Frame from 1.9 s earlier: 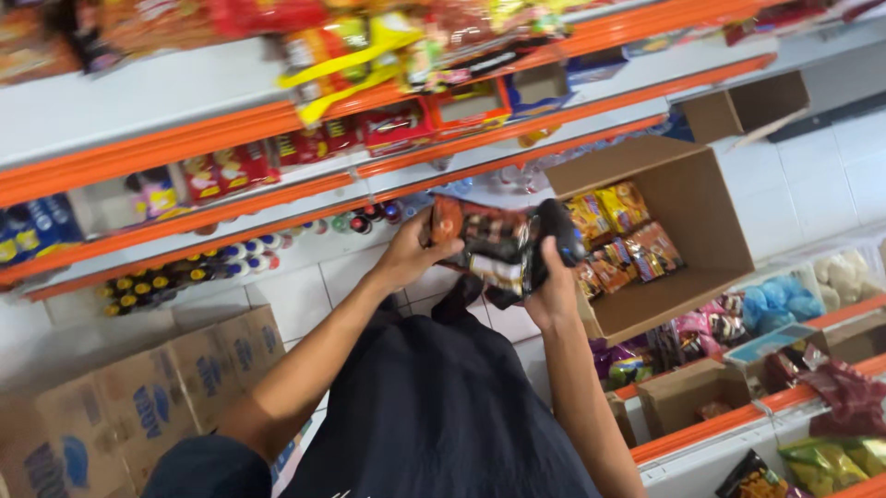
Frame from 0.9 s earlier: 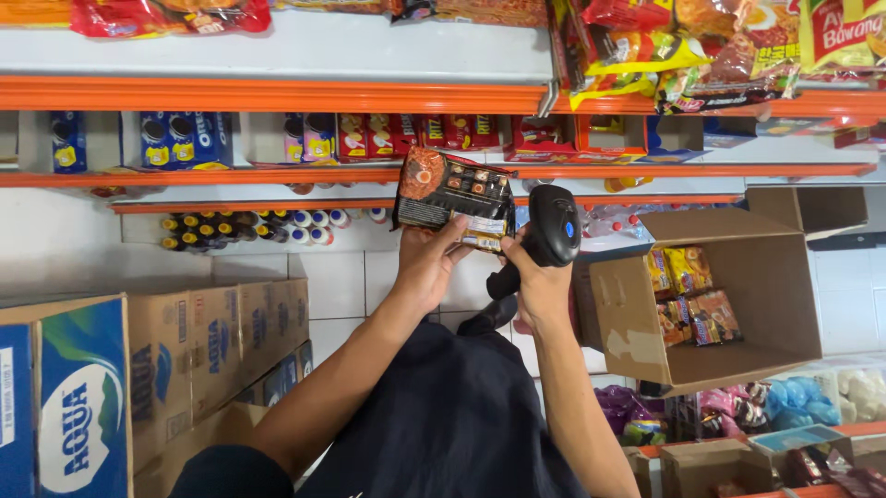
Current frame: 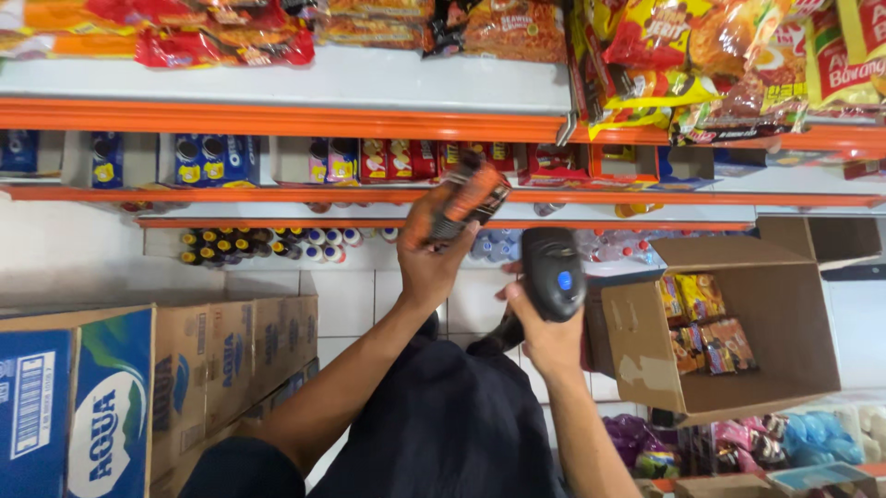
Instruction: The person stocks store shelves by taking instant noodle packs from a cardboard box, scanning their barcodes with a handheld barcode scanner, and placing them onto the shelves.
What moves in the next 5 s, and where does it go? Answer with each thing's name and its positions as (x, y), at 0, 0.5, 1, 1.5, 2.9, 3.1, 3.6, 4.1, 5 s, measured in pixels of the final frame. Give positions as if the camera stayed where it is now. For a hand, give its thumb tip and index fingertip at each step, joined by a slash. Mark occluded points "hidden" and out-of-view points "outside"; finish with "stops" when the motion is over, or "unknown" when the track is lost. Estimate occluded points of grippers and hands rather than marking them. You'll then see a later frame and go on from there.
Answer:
black handheld barcode scanner: (551, 274) (608, 146) (553, 126) (520, 113) (613, 314) (648, 344) (661, 328) (632, 330) (676, 349)
black and orange noodle pack: (467, 201) (497, 108) (504, 28) (498, 6) (533, 53) stops
black and orange noodle pack: (728, 346) (728, 346) (728, 346) (728, 346) (728, 346) (728, 346) (728, 346) (712, 350) (807, 338)
left hand: (470, 221)/(440, 179) (443, 142)/(465, 98) (458, 101)/(505, 58) (459, 72)/(504, 19) (594, 296)/(603, 286) (618, 331)/(631, 320) (621, 345)/(646, 307) (607, 337)/(628, 298) (673, 346)/(691, 295)
right hand: (510, 290)/(520, 266) (532, 155)/(575, 121) (514, 128)/(570, 92) (500, 137)/(522, 75) (584, 311)/(595, 304) (623, 338)/(624, 337) (648, 336)/(645, 337) (623, 343)/(645, 341) (669, 357)/(653, 343)

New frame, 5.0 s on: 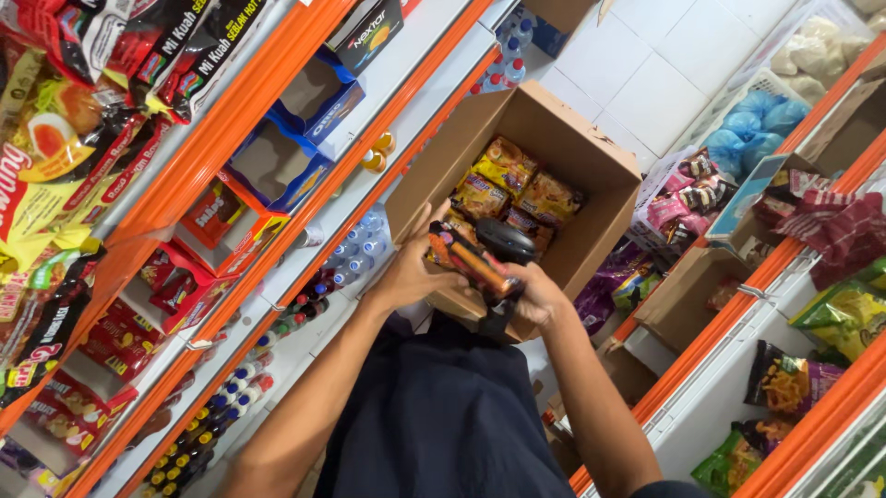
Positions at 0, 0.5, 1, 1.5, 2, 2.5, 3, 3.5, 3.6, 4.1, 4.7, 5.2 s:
black handheld barcode scanner: (505, 245) (522, 237) (520, 238) (467, 293) (492, 254) (417, 281) (307, 369) (278, 409) (274, 412) (105, 479) outside outside
black and orange noodle pack: (468, 260) (427, 240) (402, 238) (370, 234) (352, 255) (274, 307) (114, 419) (102, 446) (98, 453) outside outside outside
left hand: (463, 281)/(444, 206) (423, 249)/(414, 229) (402, 240)/(411, 224) (382, 236)/(388, 224) (371, 257)/(372, 232) (333, 295)/(348, 286) (225, 376)/(220, 354) (202, 402)/(204, 383) (196, 409)/(198, 388) outside outside outside
right hand: (498, 265)/(483, 256) (482, 262)/(495, 242) (478, 257)/(493, 238) (439, 311)/(440, 295) (445, 274)/(464, 255) (373, 301)/(388, 282) (297, 398)/(300, 386) (274, 440)/(279, 429) (270, 443)/(277, 434) outside/(87, 452) outside outside

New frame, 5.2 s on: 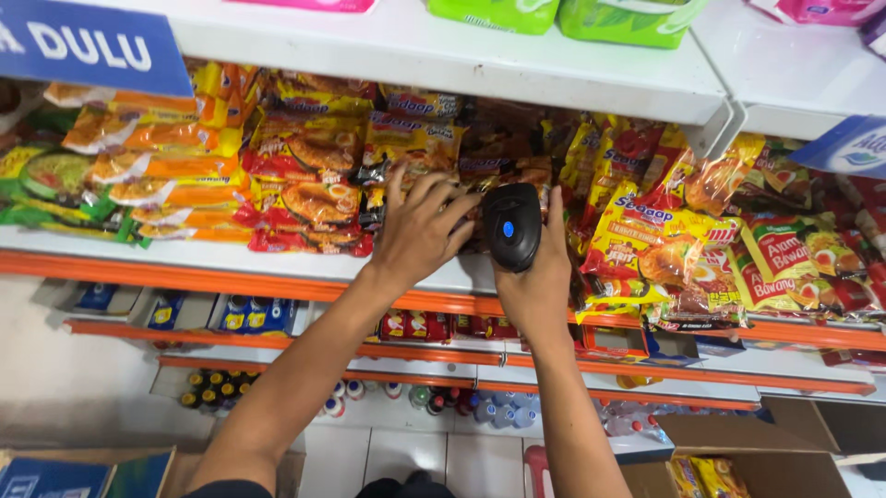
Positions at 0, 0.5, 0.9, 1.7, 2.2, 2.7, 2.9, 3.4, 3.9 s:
black handheld barcode scanner: (511, 227) (506, 220) (555, 343) outside (614, 494) (607, 492) (626, 491) (696, 495) (648, 488)
black and orange noodle pack: (496, 180) (501, 159) (459, 178) stops
left hand: (475, 226)/(481, 193) (465, 213)/(482, 184) (533, 311)/(534, 303) outside/(628, 483) outside/(616, 491) outside/(609, 467) outside/(611, 468) outside/(636, 446) outside/(611, 478)
right hand: (494, 247)/(511, 217) (486, 234)/(516, 193) (516, 347)/(531, 325) outside/(660, 496) outside outside outside (682, 497)/(673, 488) (642, 495)/(626, 483)

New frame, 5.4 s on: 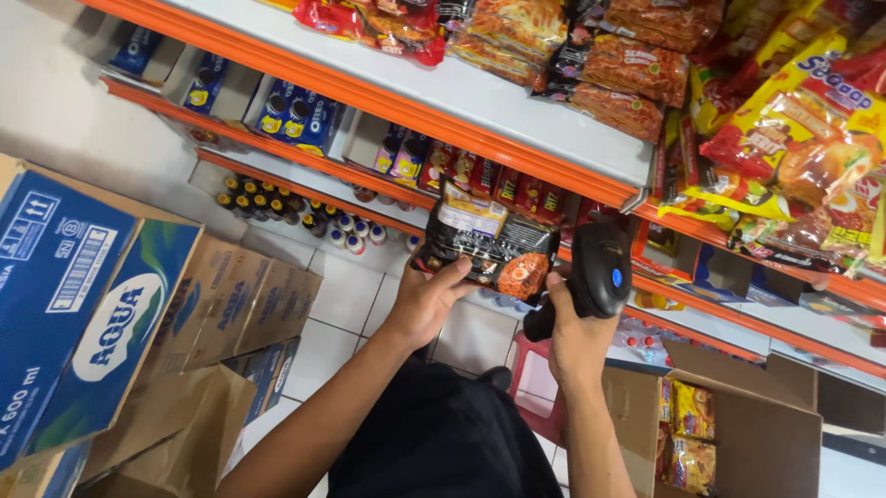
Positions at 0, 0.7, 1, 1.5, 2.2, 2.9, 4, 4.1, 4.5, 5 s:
black handheld barcode scanner: (598, 271) (570, 240) (572, 240) (572, 249) (571, 263) (518, 297) (687, 199) (673, 201) (659, 179) (632, 137)
black and orange noodle pack: (489, 246) (463, 285) (490, 250) (491, 232) (466, 211) (439, 190) (606, 102) (609, 96) (627, 79) (637, 51)
left hand: (464, 263)/(462, 236) (453, 258)/(459, 228) (415, 244)/(417, 258) (453, 255)/(481, 253) (468, 246)/(471, 230) (449, 224)/(446, 200) (553, 127)/(573, 113) (561, 116)/(577, 100) (576, 110)/(593, 88) (584, 86)/(603, 64)
right hand: (548, 281)/(570, 267) (523, 262)/(541, 245) (525, 248)/(546, 230) (523, 263)/(549, 239) (524, 265)/(539, 260) (485, 315)/(490, 311) (633, 196)/(685, 176) (621, 196)/(654, 180) (607, 187)/(634, 170) (583, 150)/(613, 126)

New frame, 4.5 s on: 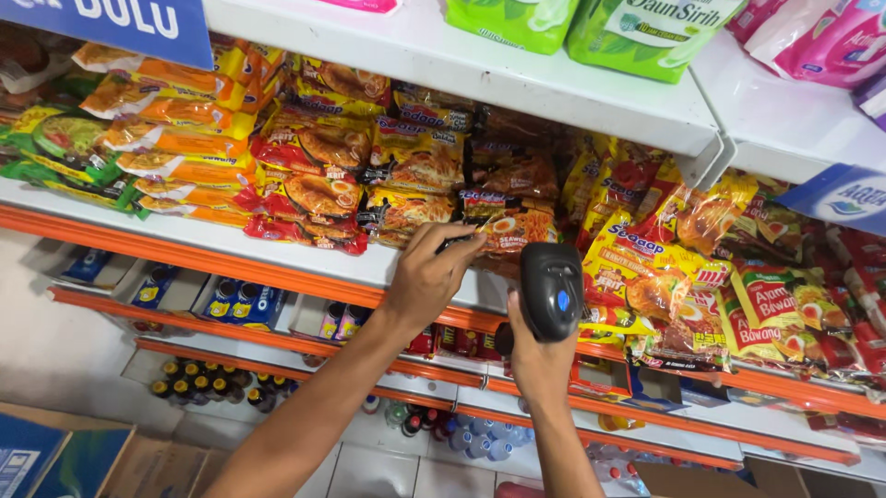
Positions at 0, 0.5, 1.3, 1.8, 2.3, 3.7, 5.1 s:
black handheld barcode scanner: (550, 290) (518, 265) (602, 449) outside outside outside (527, 479)
black and orange noodle pack: (505, 225) (507, 208) (515, 220) stops
black and orange noodle pack: hidden hidden hidden outside outside (577, 453) (463, 391)
left hand: (474, 252)/(480, 237) (477, 234)/(485, 220) (571, 420)/(578, 403) outside outside/(624, 497) (560, 436)/(557, 429) (470, 419)/(471, 407)
right hand: (513, 303)/(531, 286) (485, 279)/(504, 259) (564, 443)/(573, 422) outside outside outside/(625, 497) (504, 492)/(503, 488)

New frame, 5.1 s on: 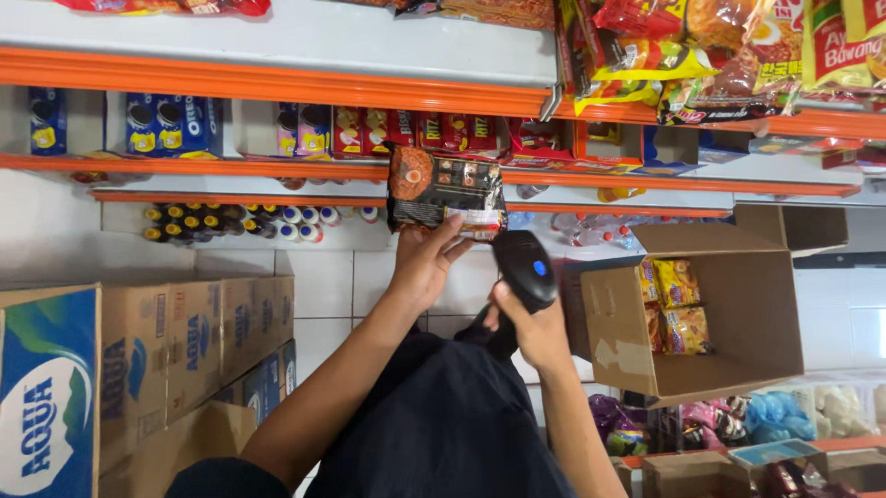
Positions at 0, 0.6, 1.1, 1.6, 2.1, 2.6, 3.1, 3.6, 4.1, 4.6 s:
black handheld barcode scanner: (525, 270) (524, 273) (578, 197) (626, 140) (619, 27) outside (616, 19) (613, 294) (638, 330) (565, 319)
black and orange noodle pack: (446, 192) (442, 189) (466, 172) (487, 90) outside outside outside outside hidden hidden
left hand: (458, 221)/(456, 209) (459, 215)/(456, 200) (442, 200)/(459, 171) (439, 153)/(421, 84) outside outside outside (564, 270)/(577, 256) (563, 323)/(605, 293) (575, 313)/(605, 272)
right hand: (502, 286)/(500, 282) (494, 294)/(493, 285) (501, 217)/(548, 166) (552, 144)/(586, 110) (536, 40)/(571, 11) outside (540, 37)/outside (580, 287)/(589, 270) (618, 332)/(618, 330) (556, 328)/(574, 317)

